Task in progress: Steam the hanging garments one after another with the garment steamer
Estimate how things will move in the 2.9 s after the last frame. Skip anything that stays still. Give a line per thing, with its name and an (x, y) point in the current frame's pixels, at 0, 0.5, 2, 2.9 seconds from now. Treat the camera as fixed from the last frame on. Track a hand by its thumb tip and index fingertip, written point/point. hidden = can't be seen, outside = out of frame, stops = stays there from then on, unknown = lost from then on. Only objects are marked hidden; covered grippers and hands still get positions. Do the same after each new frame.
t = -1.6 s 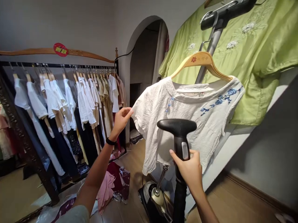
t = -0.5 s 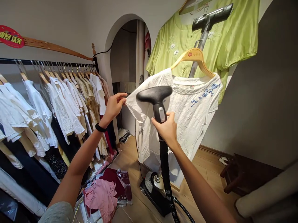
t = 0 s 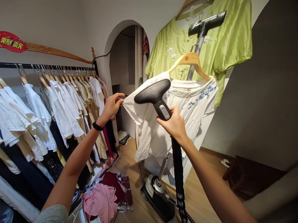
white blouse with blue embroidery on wooden hanger: (175, 111) (171, 112) (179, 111) (183, 119)
black garment steamer head: (156, 98) (146, 114) (169, 121) (218, 170)
left hand: (122, 100)/(125, 96) (120, 98)/(124, 93) (127, 103)/(129, 99) (187, 74)/(181, 68)
right hand: (158, 118)/(167, 112) (158, 128)/(160, 121) (168, 137)/(175, 136) (214, 184)/(225, 191)

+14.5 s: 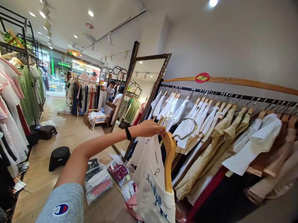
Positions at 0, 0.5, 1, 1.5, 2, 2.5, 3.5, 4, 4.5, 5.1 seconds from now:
white blouse with blue embroidery on wooden hanger: (153, 180) (142, 178) (116, 146) (105, 126) (109, 124) (112, 119) (89, 115) (83, 115) (86, 108) (86, 104)
left hand: (160, 132)/(163, 131) (144, 129)/(146, 127) (124, 119)/(123, 117) (107, 107)/(107, 106) (103, 103)/(103, 102) (107, 101)/(105, 99) (81, 103)/(81, 104) (77, 105)/(78, 106) (82, 100)/(84, 101) (81, 98)/(82, 99)

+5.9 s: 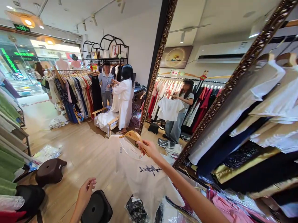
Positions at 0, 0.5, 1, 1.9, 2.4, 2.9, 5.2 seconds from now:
white blouse with blue embroidery on wooden hanger: (136, 170) (139, 174) (138, 179) (125, 173) (108, 158) (95, 146) hidden
left hand: (93, 180)/(95, 180) (90, 181)/(93, 189) (89, 186)/(89, 204) (74, 194)/(75, 214) (43, 216)/outside (41, 208)/(53, 219) (70, 103)/(72, 106)
right hand: (136, 142)/(138, 146) (136, 143)/(137, 146) (136, 147)/(137, 151) (125, 146)/(127, 149) unknown

